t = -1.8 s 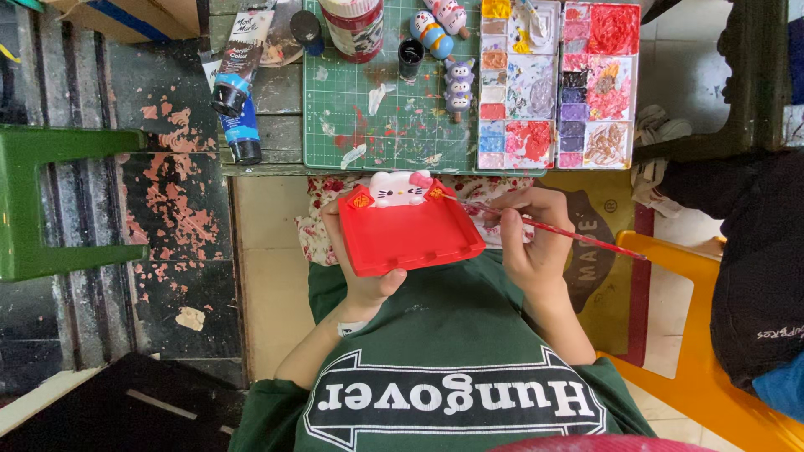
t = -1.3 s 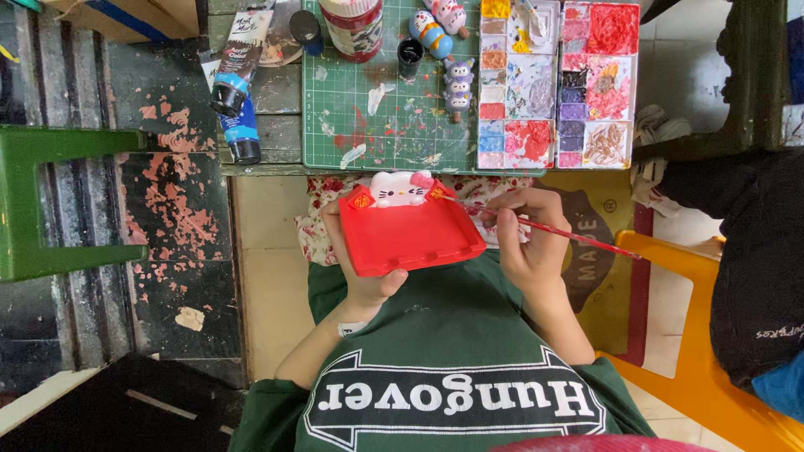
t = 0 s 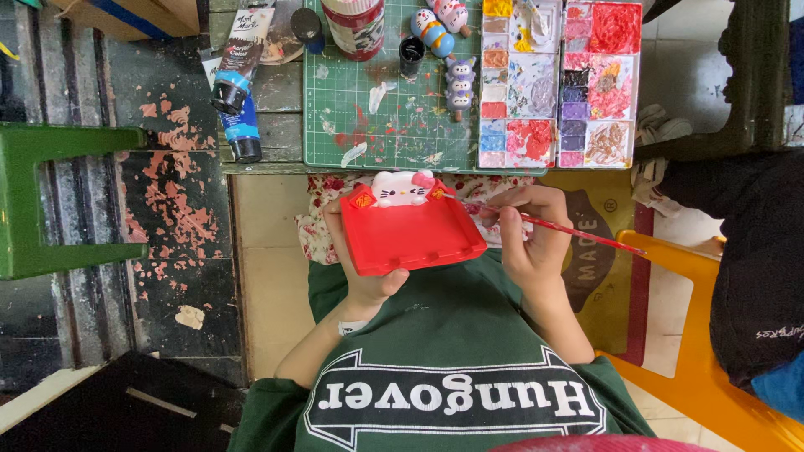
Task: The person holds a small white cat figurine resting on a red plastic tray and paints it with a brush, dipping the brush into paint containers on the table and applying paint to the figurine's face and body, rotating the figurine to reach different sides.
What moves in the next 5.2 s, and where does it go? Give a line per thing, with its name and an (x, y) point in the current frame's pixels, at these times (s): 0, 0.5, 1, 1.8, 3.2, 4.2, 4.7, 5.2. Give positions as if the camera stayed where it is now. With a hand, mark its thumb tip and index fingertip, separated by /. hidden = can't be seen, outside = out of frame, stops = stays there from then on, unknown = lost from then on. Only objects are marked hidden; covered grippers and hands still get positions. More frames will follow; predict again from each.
red tray with white cat figurine: (412, 226) (407, 220) (384, 203) (394, 213) (410, 224) stops
thin red paintbrush: (544, 223) (615, 190) (606, 32) (586, 140) (534, 218) (538, 222) stops
left hand: (405, 270)/(355, 201) (397, 262)/(352, 197) (356, 232)/(350, 189) (382, 255)/(340, 197) (405, 268)/(357, 196) stops
right hand: (508, 206)/(516, 198) (585, 163)/(589, 163) (569, 11)/(576, 9) (542, 126)/(540, 135) (495, 202)/(502, 196) (495, 204)/(502, 197) (503, 202)/(508, 195) (503, 203)/(508, 198)

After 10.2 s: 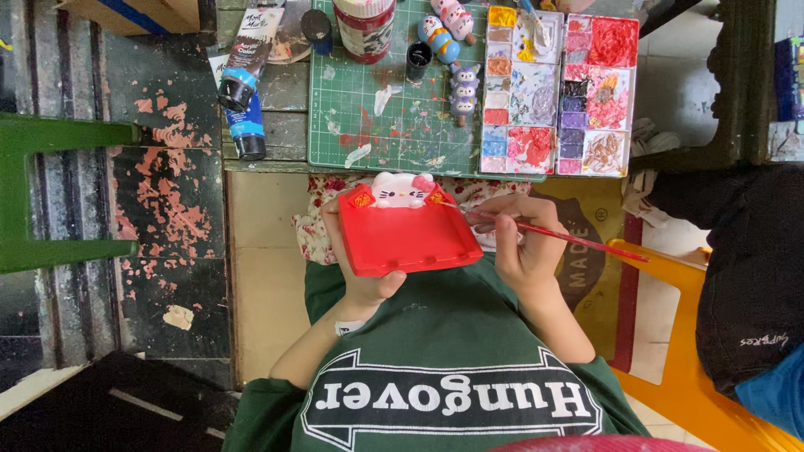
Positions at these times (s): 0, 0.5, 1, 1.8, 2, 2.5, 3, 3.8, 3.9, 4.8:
red tray with white cat figurine: (408, 226) (395, 211) (393, 194) (425, 186) (422, 189) (375, 190) (373, 193) (362, 196) (375, 202) (411, 233)
thin red paintbrush: (544, 231) (574, 223) (546, 206) (511, 202) (509, 197) (618, 61) (597, 29) (594, 43) (607, 86) (512, 209)
left hand: (403, 272)/(353, 199) (363, 239)/(358, 189) (375, 226)/(351, 177) (424, 225)/(379, 176) (424, 223)/(374, 179) (344, 214)/(354, 160) (363, 214)/(331, 157) (334, 190)/(341, 148) (361, 204)/(346, 151) (403, 253)/(397, 178)
right hand: (504, 211)/(509, 206) (544, 206)/(547, 201) (529, 190)/(523, 179) (497, 184)/(496, 176) (494, 181)/(494, 171) (597, 33)/(600, 34) outside/(578, 4) (590, 15)/(591, 17) (580, 59)/(594, 78) (476, 198)/(477, 193)

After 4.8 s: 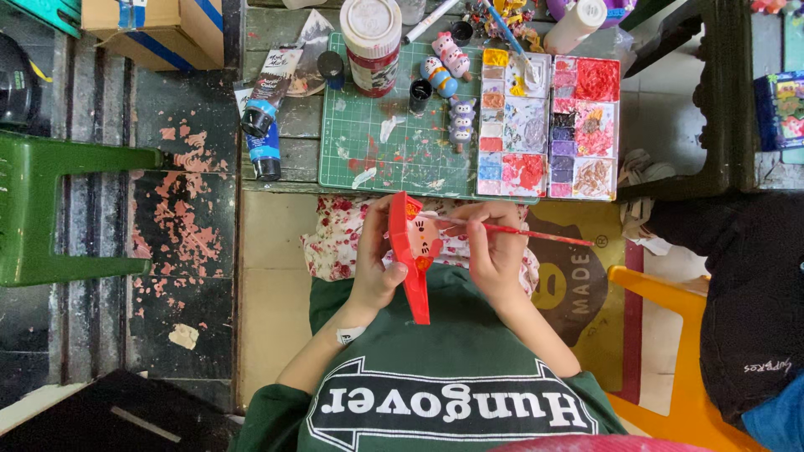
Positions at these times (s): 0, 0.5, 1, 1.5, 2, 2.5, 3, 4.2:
thin red paintbrush: (509, 230) (505, 236) (504, 241) (505, 242) (503, 248) (506, 243) (502, 248) (504, 250)
right hand: (474, 219)/(476, 215) (470, 225)/(472, 220) (467, 228)/(471, 220) (468, 229)/(471, 225) (463, 231)/(465, 229) (473, 230)/(475, 226) (464, 231)/(468, 229) (465, 234)/(471, 231)

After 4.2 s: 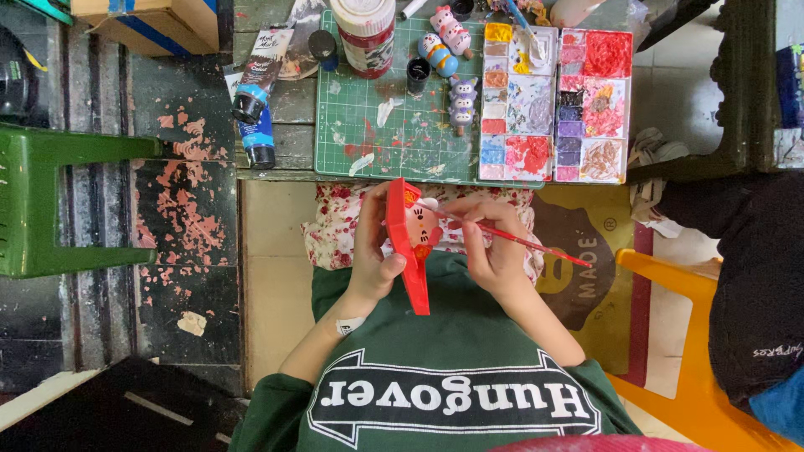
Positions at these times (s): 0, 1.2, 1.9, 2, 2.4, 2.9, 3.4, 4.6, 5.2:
red tray with white cat figurine: (411, 240) (409, 242) (411, 240) (412, 241) (411, 240) (412, 241) (413, 242) (378, 203) (366, 179)
thin red paintbrush: (507, 236) (511, 234) (511, 231) (509, 231) (512, 233) (505, 240) (508, 239) (561, 203) (572, 228)
left hand: (402, 260)/(396, 185) (400, 260)/(395, 187) (403, 261)/(398, 186) (404, 262)/(398, 186) (404, 262)/(398, 187) (405, 264)/(397, 186) (407, 264)/(397, 187) (349, 200)/(351, 164) (370, 202)/(317, 153)
right hand: (468, 220)/(474, 217) (478, 219)/(485, 214) (479, 218)/(484, 211) (477, 218)/(483, 211) (479, 218)/(485, 211) (466, 221)/(473, 218) (470, 219)/(477, 216) (541, 185)/(536, 173) (576, 194)/(561, 187)

